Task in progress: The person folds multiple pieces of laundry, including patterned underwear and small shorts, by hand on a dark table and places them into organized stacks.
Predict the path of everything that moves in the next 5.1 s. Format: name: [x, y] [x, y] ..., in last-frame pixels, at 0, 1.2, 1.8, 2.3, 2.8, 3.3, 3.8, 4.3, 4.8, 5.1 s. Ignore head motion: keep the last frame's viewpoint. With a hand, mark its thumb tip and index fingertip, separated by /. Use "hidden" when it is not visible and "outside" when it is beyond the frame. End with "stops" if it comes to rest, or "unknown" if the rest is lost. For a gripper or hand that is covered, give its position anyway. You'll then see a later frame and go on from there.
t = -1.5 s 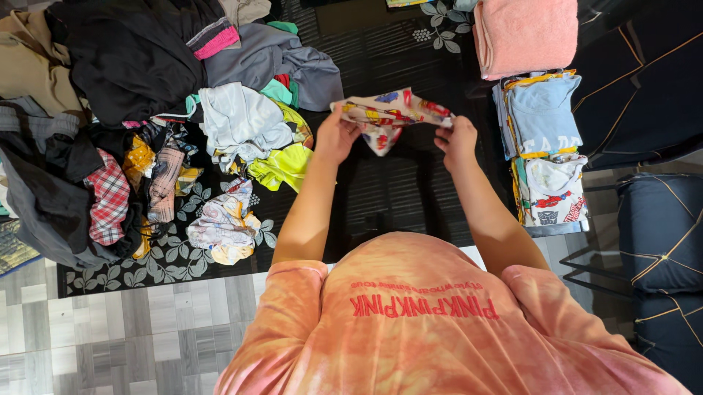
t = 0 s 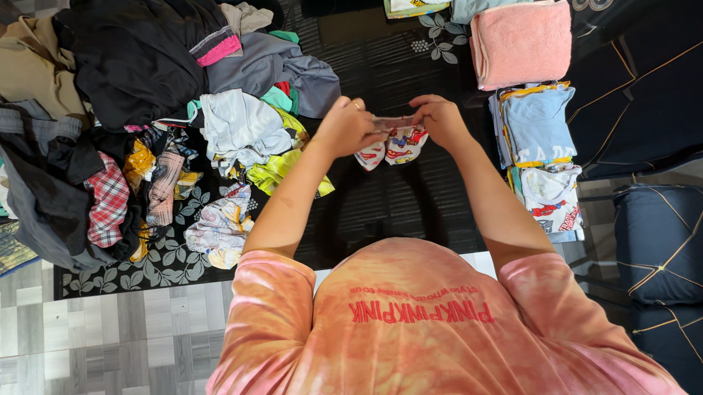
white cartoon-car print boxer shorts: [392, 140] [445, 132] [394, 173] [389, 171] [394, 168] [394, 166] [395, 169] [391, 167] [383, 165] [380, 166]
left hand: [380, 141]/[368, 136] [431, 156]/[423, 155] [373, 208]/[370, 212] [374, 220]/[362, 197] [393, 227]/[396, 212] [383, 221]/[390, 210] [364, 219]/[370, 207] [365, 198]/[364, 191] [348, 172]/[343, 171] [347, 179]/[343, 177]
right hand: [426, 119]/[414, 120] [474, 90]/[470, 72] [358, 150]/[355, 148] [423, 177]/[430, 177] [425, 189]/[425, 185] [439, 205]/[445, 192] [427, 227]/[426, 217] [434, 172]/[430, 162] [395, 140]/[399, 121] [398, 144]/[400, 136]

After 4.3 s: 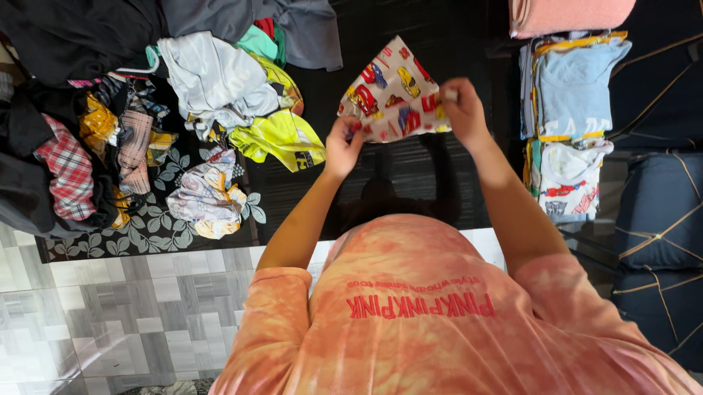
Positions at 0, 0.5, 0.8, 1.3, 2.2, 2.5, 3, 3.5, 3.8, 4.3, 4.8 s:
white cartoon-car print boxer shorts: [393, 97] [383, 89] [380, 90] [389, 89] [398, 99] [388, 95] [383, 86] [387, 35] outside outside outside
left hand: [362, 136]/[360, 127] [341, 100]/[336, 98] [341, 108]/[336, 106] [347, 115]/[341, 120] [390, 111]/[383, 99] [369, 87]/[363, 91] [363, 80]/[343, 72] [358, 26]/[360, 34] outside outside outside
right hand: [446, 105]/[442, 91] [401, 57]/[407, 30] [404, 63]/[407, 51] [362, 160]/[364, 116] [415, 96]/[418, 83] [406, 83]/[412, 69] [398, 78]/[414, 62] [409, 38]/[412, 45] outside outside outside

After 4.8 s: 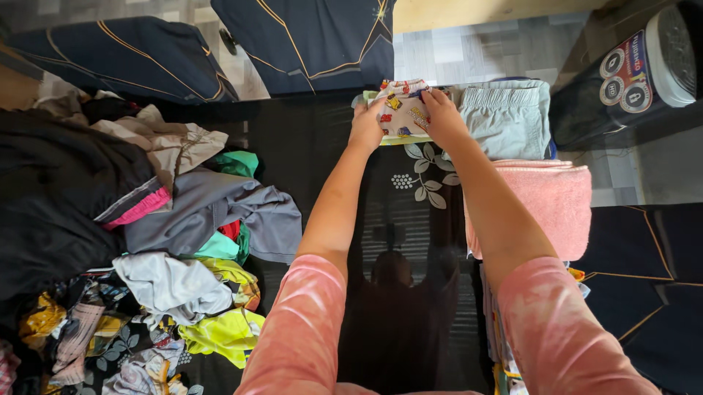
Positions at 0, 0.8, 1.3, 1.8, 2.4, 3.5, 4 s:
white cartoon-car print boxer shorts: [403, 112] [407, 112] [432, 188] stops
white Spider-Man print boxer shorts: [143, 374] [143, 374] [143, 374] [143, 374] [143, 374] [248, 349] [253, 373]
left hand: [373, 126]/[385, 97] [374, 146]/[388, 110] [372, 220]/[372, 183] [341, 304]/[330, 273] [272, 375]/[251, 357] [214, 389]/[220, 380] outside
right hand: [432, 117]/[422, 89] [437, 125]/[442, 89] [414, 208]/[414, 175] [375, 284]/[369, 258] [294, 366]/[275, 349] outside outside

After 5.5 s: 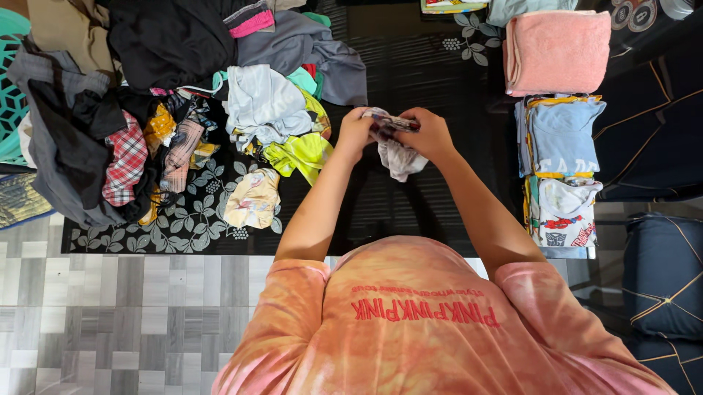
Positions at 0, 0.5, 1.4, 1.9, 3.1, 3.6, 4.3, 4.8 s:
white Spider-Man print boxer shorts: [395, 144] [398, 146] [399, 141] [405, 140] [407, 152] [411, 146] [408, 132] [396, 138]
left hand: [372, 115]/[377, 112] [381, 128]/[380, 125] [403, 155]/[401, 132] [373, 136]/[376, 132] [389, 125]/[409, 132] [377, 122]/[390, 128] [407, 137]/[393, 124] [387, 125]/[389, 120]
right hand: [400, 135]/[405, 120] [401, 124]/[402, 117] [432, 111]/[426, 116] [450, 125]/[455, 125] [410, 156]/[415, 144] [452, 124]/[449, 129] [437, 115]/[430, 114] [418, 143]/[421, 136]

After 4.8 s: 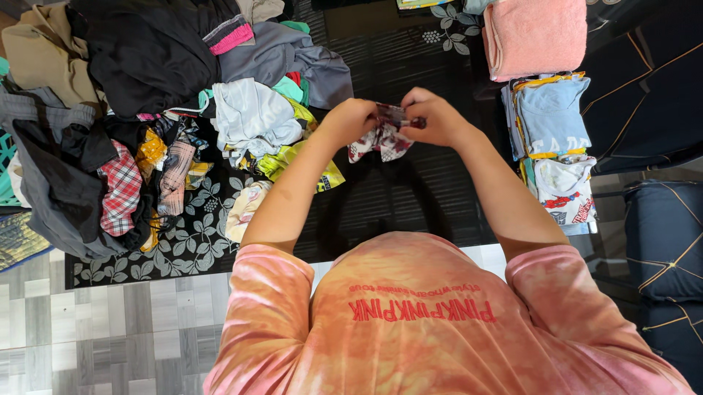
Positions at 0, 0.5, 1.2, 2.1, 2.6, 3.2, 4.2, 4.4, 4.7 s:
white Spider-Man print boxer shorts: [382, 133] [392, 130] [440, 97] [384, 155] [385, 159] [388, 168] [392, 168] [394, 170] [396, 173]
left hand: [375, 118]/[376, 113] [372, 119]/[364, 108] [395, 79]/[403, 70] [364, 184]/[368, 175] [374, 204]/[378, 193] [370, 207]/[375, 194] stops
right hand: [408, 133]/[410, 126] [426, 122]/[437, 123] [478, 100]/[478, 92] [419, 180]/[417, 177] [430, 179]/[432, 177] [428, 212]/[429, 209] [442, 194]/[436, 187] [443, 210]/[442, 205] [433, 206]/[439, 206]

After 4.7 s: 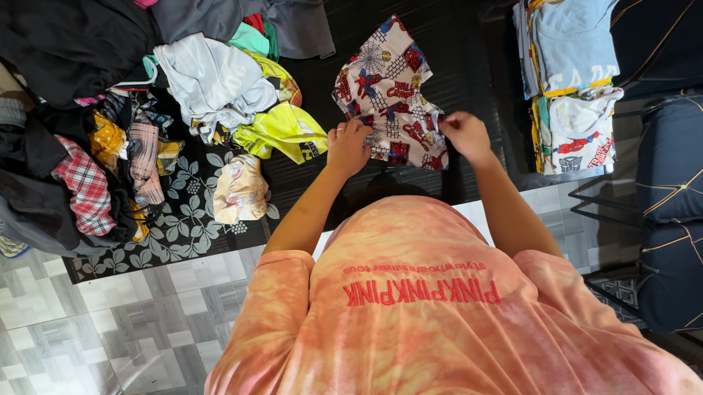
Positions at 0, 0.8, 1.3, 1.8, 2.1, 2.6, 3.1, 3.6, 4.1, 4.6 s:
white Spider-Man print boxer shorts: [391, 95] [388, 91] [385, 79] [382, 71] [376, 75] [385, 78] [387, 90] [387, 96] [388, 92] [382, 81]
left hand: [365, 149]/[370, 131] [363, 155]/[366, 145] [358, 119]/[355, 114] [340, 85]/[331, 80] [335, 90]/[326, 89] [344, 111]/[335, 108] [343, 123]/[344, 106] [377, 118]/[371, 102] [369, 82]/[365, 76] [358, 89]/[353, 74]
right hand: [437, 132]/[444, 130] [424, 170]/[420, 146] [448, 114]/[445, 107] [407, 30]/[403, 22] [403, 45]/[406, 13] [368, 139]/[361, 102] [389, 137]/[379, 128] [407, 103]/[397, 94] [410, 95]/[411, 86] [401, 86]/[415, 61]

